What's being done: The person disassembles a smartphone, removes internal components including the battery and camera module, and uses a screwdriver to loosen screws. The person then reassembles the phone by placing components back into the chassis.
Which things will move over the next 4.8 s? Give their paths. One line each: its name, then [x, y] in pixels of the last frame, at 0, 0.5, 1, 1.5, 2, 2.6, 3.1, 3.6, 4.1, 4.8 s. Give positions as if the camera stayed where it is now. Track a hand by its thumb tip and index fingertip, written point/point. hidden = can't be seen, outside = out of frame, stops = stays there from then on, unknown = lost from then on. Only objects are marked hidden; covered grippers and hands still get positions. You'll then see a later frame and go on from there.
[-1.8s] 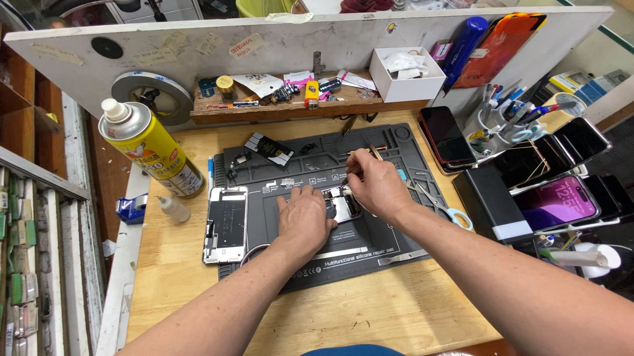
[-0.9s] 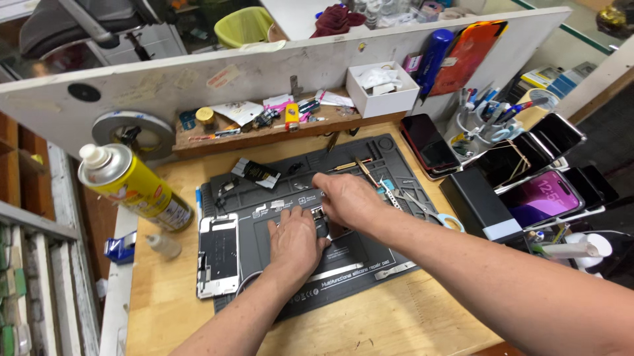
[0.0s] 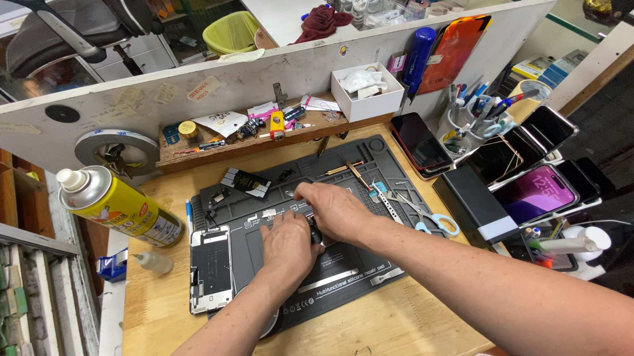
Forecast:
left hand: [322, 251]/[302, 224] [320, 254]/[301, 227] [320, 254]/[302, 225] [322, 252]/[301, 225] [323, 251]/[302, 223] [319, 255]/[304, 227] [320, 254]/[305, 228] [320, 254]/[306, 230] [318, 255]/[302, 230] [310, 229]/[295, 220]
right hand: [314, 210]/[302, 197] [308, 214]/[300, 204] [313, 208]/[303, 197] [310, 209]/[300, 198] [307, 212]/[300, 199] [312, 207]/[304, 196] [310, 208]/[303, 196] [309, 209]/[302, 196] [315, 203]/[313, 189] [324, 198]/[321, 183]

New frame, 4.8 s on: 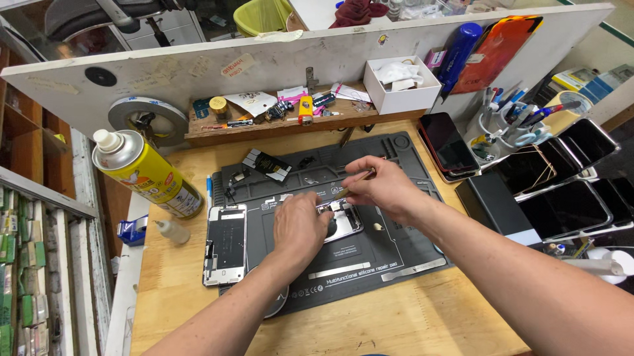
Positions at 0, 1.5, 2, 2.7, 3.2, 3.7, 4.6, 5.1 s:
gold precision screwdriver: [354, 184] [338, 188] [361, 189] [383, 217] [399, 225] [410, 221] [430, 223] [417, 239]
left hand: [332, 214]/[318, 203] [256, 200]/[258, 186] [290, 206]/[285, 193] [338, 210]/[331, 201] [334, 207]/[333, 201] [338, 209]/[334, 201] [338, 213]/[331, 202] [336, 239]/[323, 206]
right hand: [350, 185]/[348, 170] [347, 190]/[348, 179] [364, 183]/[368, 173] [372, 203]/[375, 195] [372, 214]/[374, 208] [373, 208]/[373, 208] [390, 207]/[391, 194] [399, 199]/[414, 186]

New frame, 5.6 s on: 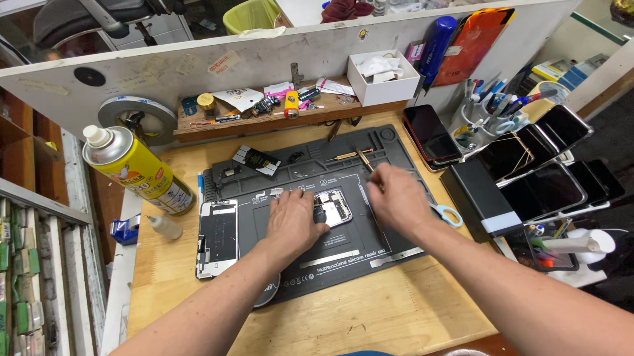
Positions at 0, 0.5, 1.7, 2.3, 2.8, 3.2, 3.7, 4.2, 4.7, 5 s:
perforated metal tweezers: [374, 184] [333, 204] [330, 203] [341, 200] [337, 197] [337, 197] [335, 195] [337, 191] [344, 176] [356, 174]
left hand: [328, 231]/[311, 198] [328, 229]/[315, 201] [329, 228]/[317, 204] [328, 230]/[322, 204] [328, 229]/[322, 208] [328, 231]/[321, 200] [329, 233]/[321, 199] [331, 234]/[318, 196] [327, 230]/[318, 203] [327, 234]/[321, 205]
right hand: [370, 186]/[377, 181] [338, 211]/[342, 208] [338, 212]/[342, 210] [346, 198]/[346, 197] [345, 200]/[343, 196] [345, 197]/[342, 192] [343, 196]/[340, 191] [345, 191]/[340, 186] [348, 177]/[347, 173] [359, 177]/[363, 174]

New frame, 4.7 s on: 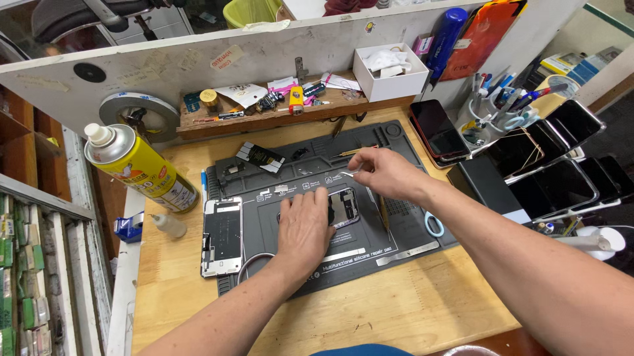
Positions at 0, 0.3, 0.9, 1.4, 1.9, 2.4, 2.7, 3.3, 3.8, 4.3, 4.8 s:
perforated metal tweezers: [350, 175] [362, 173] [376, 188] [383, 182] [382, 182] [384, 183] hidden hidden hidden hidden hidden
left hand: [333, 230]/[324, 203] [333, 234]/[326, 205] [343, 208]/[335, 209] [342, 207]/[341, 201] stops
right hand: [354, 176]/[353, 172] [365, 176]/[368, 172] [375, 213]/[378, 203] [373, 214]/[382, 208] [375, 215]/[382, 209] [375, 214]/[382, 211] [370, 193]/[375, 190] [349, 190]/[344, 188] [349, 191]/[345, 189] [349, 192]/[346, 189] [344, 195]/[342, 189]

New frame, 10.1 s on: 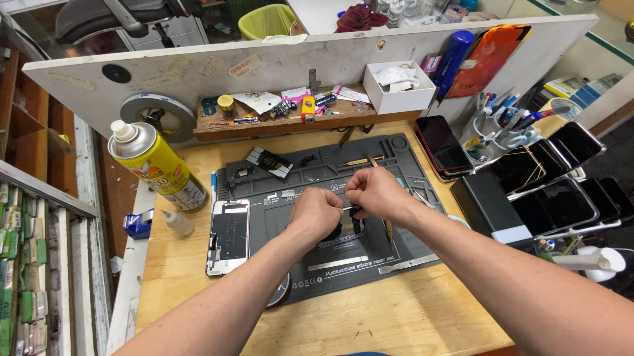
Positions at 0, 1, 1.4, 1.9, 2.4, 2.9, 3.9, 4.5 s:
left hand: [341, 212]/[341, 208] [339, 212]/[341, 207] [342, 209]/[341, 208] [340, 207]/[342, 209] [341, 201]/[337, 206] [344, 209]/[341, 210] [332, 199]/[336, 199] [325, 201]/[330, 202]
right hand: [346, 195]/[348, 198] [346, 196]/[347, 199] [345, 197]/[347, 197] [348, 194]/[347, 197] [345, 195]/[346, 200] [350, 196]/[349, 201] [376, 184]/[373, 184] [354, 189]/[349, 208]

